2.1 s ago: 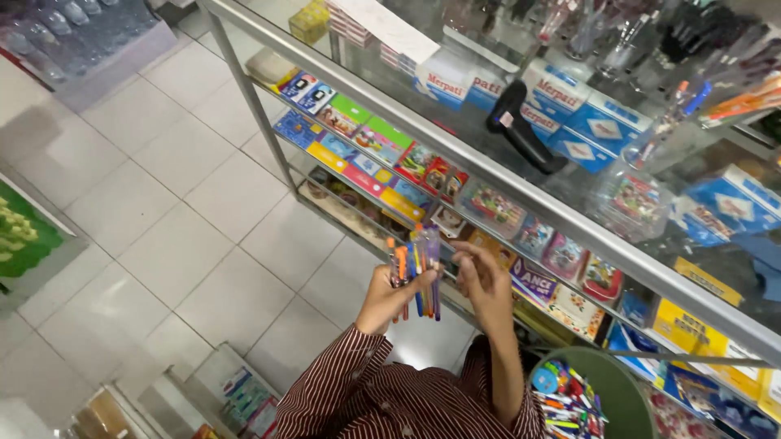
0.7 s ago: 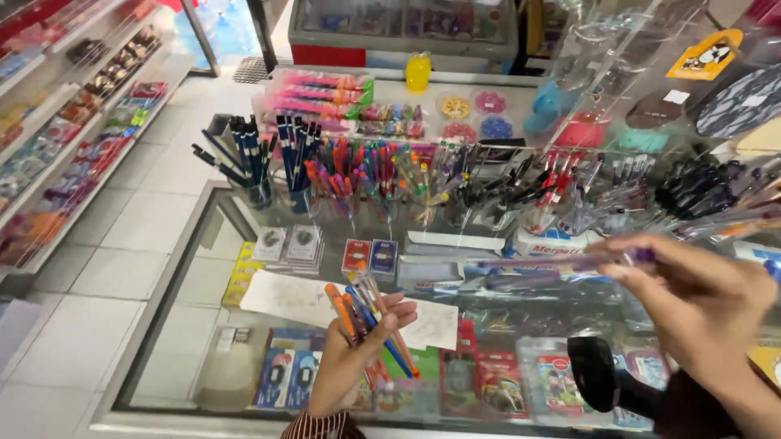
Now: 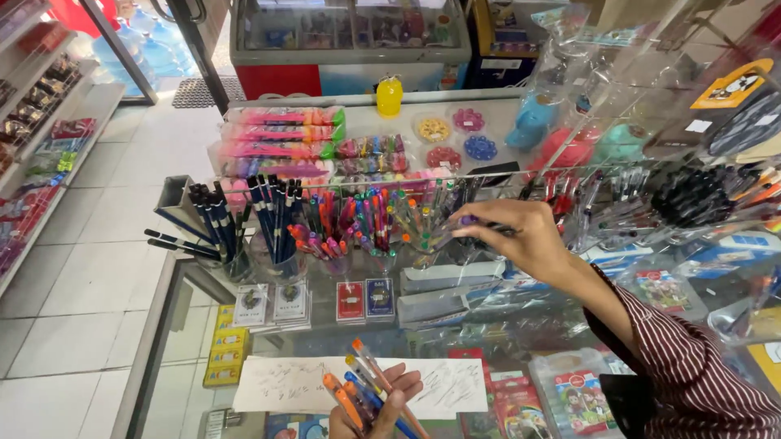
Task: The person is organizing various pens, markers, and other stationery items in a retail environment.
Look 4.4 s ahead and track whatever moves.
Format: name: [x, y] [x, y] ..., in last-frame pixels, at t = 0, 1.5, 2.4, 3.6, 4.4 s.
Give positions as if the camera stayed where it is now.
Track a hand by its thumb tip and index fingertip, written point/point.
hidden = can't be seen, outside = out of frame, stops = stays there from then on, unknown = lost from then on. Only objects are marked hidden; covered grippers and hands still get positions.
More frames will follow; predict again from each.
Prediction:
pair of yellow and orange gel pens: [381, 385] [452, 353] [449, 236] hidden hidden
blue pen: [376, 402] [400, 401] [387, 400] [426, 414] [410, 255]
bunch of orange pens: [349, 407] [371, 396] [364, 400] [400, 426] [329, 428]
left hand: [394, 390]/[393, 373] [417, 387]/[423, 375] [398, 386]/[411, 373] [431, 410]/[448, 392] [359, 407]/[376, 405]
right hand: [465, 234]/[461, 212] [466, 321]/[449, 303] [451, 230]/[453, 214] [426, 391]/[415, 371] [422, 262]/[410, 246]

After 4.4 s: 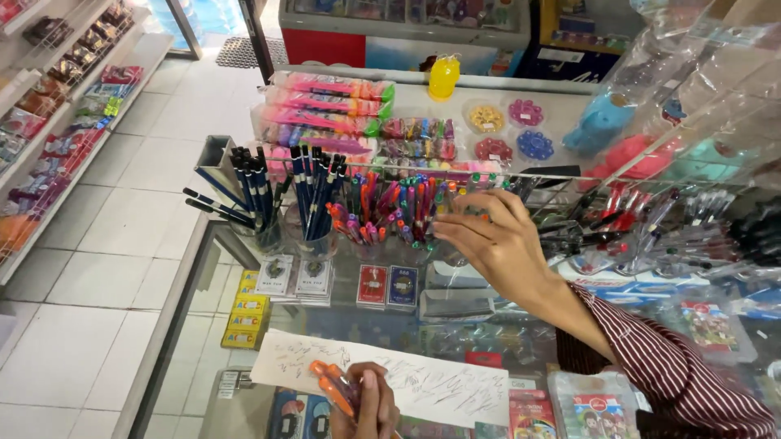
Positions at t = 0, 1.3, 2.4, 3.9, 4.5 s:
bunch of orange pens: [337, 391] [459, 378] [412, 418] [413, 432] [396, 410]
black barcode scanner: [650, 405] [650, 405] [557, 367] hidden [523, 355]
left hand: [367, 376]/[383, 375] [458, 346]/[466, 322] [419, 404]/[403, 386] [425, 416]/[403, 410] [380, 393]/[379, 373]
right hand: [448, 242]/[438, 224] [518, 399]/[522, 382] [559, 387]/[569, 358] unknown

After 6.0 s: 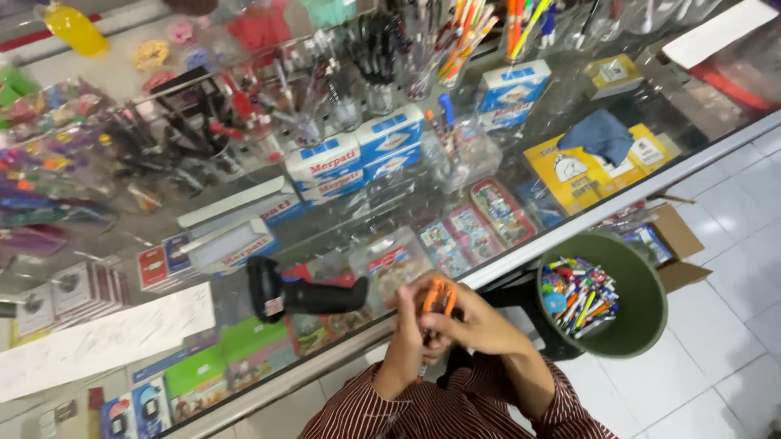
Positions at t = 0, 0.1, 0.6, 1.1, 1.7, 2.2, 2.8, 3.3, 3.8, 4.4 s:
bunch of orange pens: [437, 307] [477, 292] [591, 205] [547, 128] [465, 154] [447, 148] [511, 87] [492, 50] [501, 19] hidden
clear glass with orange and blue pens: [454, 156] [454, 156] [454, 156] [454, 156] [451, 183] [453, 173] [512, 118] [489, 85] [489, 59] [483, 66]
clear highlighter glass: hidden [508, 69] [508, 69] [508, 69] [508, 69] [508, 69] [508, 69] [508, 69] [508, 69] [521, 80]
left hand: [397, 290]/[442, 313] [446, 273]/[481, 301] [585, 222]/[570, 217] [483, 190]/[437, 172] [467, 201]/[448, 187] [469, 188]/[433, 164] [489, 196]/[475, 164] [467, 187]/[456, 169] [524, 103]/[510, 62] [512, 79]/[514, 49]
right hand: [427, 320]/[415, 288] [467, 299]/[458, 287] [592, 209]/[585, 200] [552, 123]/[551, 112] [478, 164]/[472, 122] [487, 193]/[478, 169] [536, 126]/[535, 117] [509, 87]/[514, 82] [524, 53]/[522, 35] [570, 46]/[562, 37]

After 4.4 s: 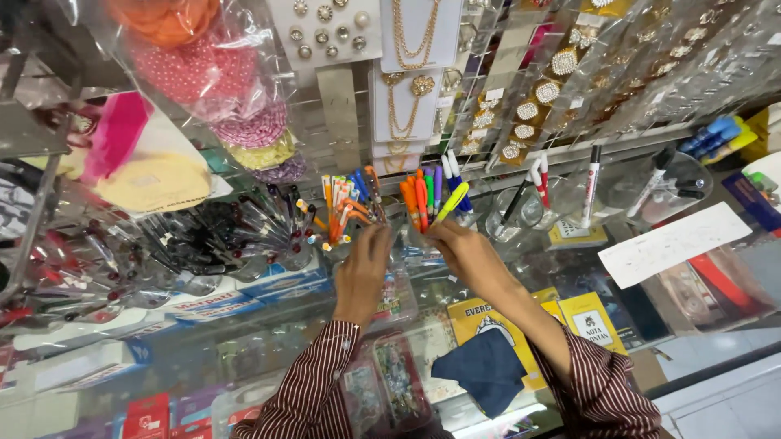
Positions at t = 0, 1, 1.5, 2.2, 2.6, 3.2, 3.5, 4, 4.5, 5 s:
clear highlighter glass: [422, 238] [383, 357] hidden hidden [381, 353] [383, 360] [374, 350] [375, 407] outside outside
bunch of colorful highlighters: [428, 201] [372, 334] hidden hidden [371, 324] [375, 328] [358, 328] [331, 437] outside outside
blue cloth: [482, 370] [459, 265] [415, 206] [430, 258] [416, 202] [427, 260] [493, 351] [511, 375] stops
left hand: [386, 257]/[386, 229] [395, 421]/[382, 389] unknown
right hand: [436, 244]/[428, 233] [457, 267]/[459, 244] [418, 218]/[417, 190] [441, 281]/[435, 249] [423, 223]/[421, 190] [453, 296]/[427, 263] [488, 354]/[478, 332] outside/[357, 368] [388, 418]/[400, 392] [325, 427]/[362, 343]

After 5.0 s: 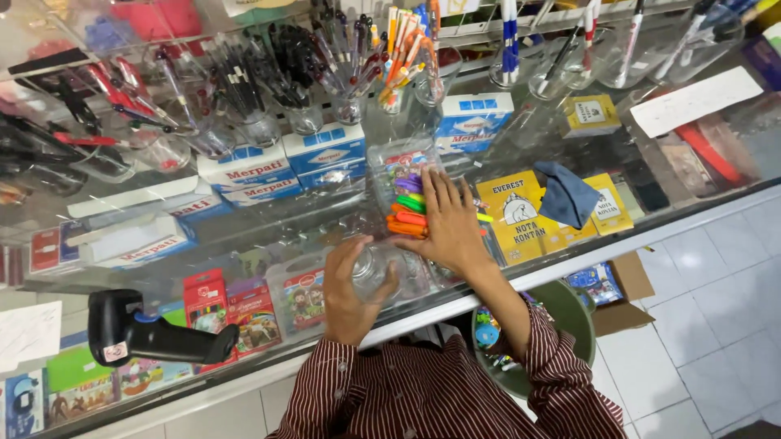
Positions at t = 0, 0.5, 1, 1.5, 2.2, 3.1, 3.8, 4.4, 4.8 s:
clear highlighter glass: [370, 268] [369, 265] [361, 259] [361, 266] [381, 236] [368, 229] [292, 249] [379, 274] [390, 284]
blue cloth: [565, 195] [565, 195] [427, 298] [434, 273] [376, 227] [365, 244] [433, 230] [388, 306] [399, 293]
left hand: [393, 266]/[361, 242] [393, 263]/[361, 235] [380, 253]/[344, 230] [385, 258]/[342, 237] [387, 242]/[397, 209] [401, 245]/[387, 207] [345, 252]/[299, 210] [416, 305]/[384, 243] [409, 296]/[378, 246]
right hand: [391, 241]/[427, 168] [540, 202]/[589, 161] [432, 310]/[426, 290] [450, 272]/[448, 248] [406, 253]/[397, 245] [369, 253]/[355, 232] [453, 219]/[428, 200] [390, 335]/[391, 298] [444, 327]/[424, 270]

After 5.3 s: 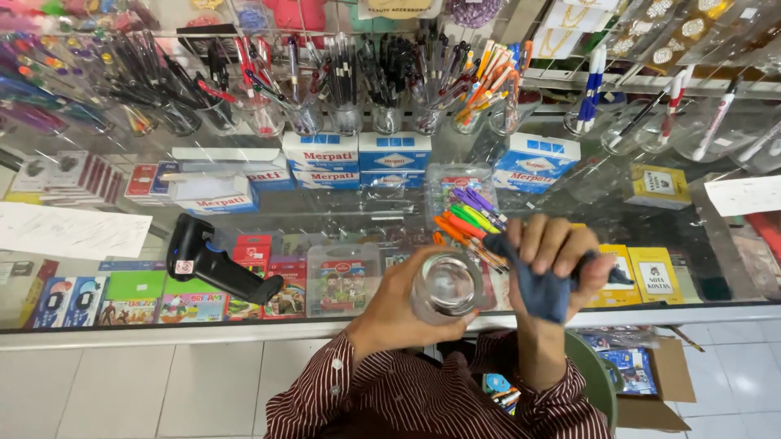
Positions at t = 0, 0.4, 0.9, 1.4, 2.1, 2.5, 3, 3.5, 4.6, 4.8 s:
clear highlighter glass: [447, 285] [446, 288] [388, 245] [434, 266] [410, 271] [408, 262] [406, 264] [416, 262] stops
bunch of colorful highlighters: [471, 223] [471, 223] [471, 223] [471, 223] [478, 224] [469, 232] [461, 226] [486, 204] [417, 233] [415, 236]
blue cloth: [541, 278] [491, 318] [638, 250] [614, 255] stops
left hand: [470, 325]/[458, 254] [467, 331]/[458, 258] [374, 241]/[403, 225] [428, 266]/[442, 252] [429, 299]/[396, 247] [427, 284]/[391, 240] [428, 285]/[390, 241] [408, 233]/[393, 191] [432, 237]/[415, 195] [414, 227]/[411, 192]
right hand: [592, 286]/[539, 288] [459, 318]/[458, 300] [618, 229]/[636, 235] [446, 287]/[445, 248] [462, 248]/[481, 214] [451, 273]/[482, 211] [460, 255]/[477, 216] [453, 219]/[458, 187] [411, 269]/[424, 198] [429, 240]/[434, 190]

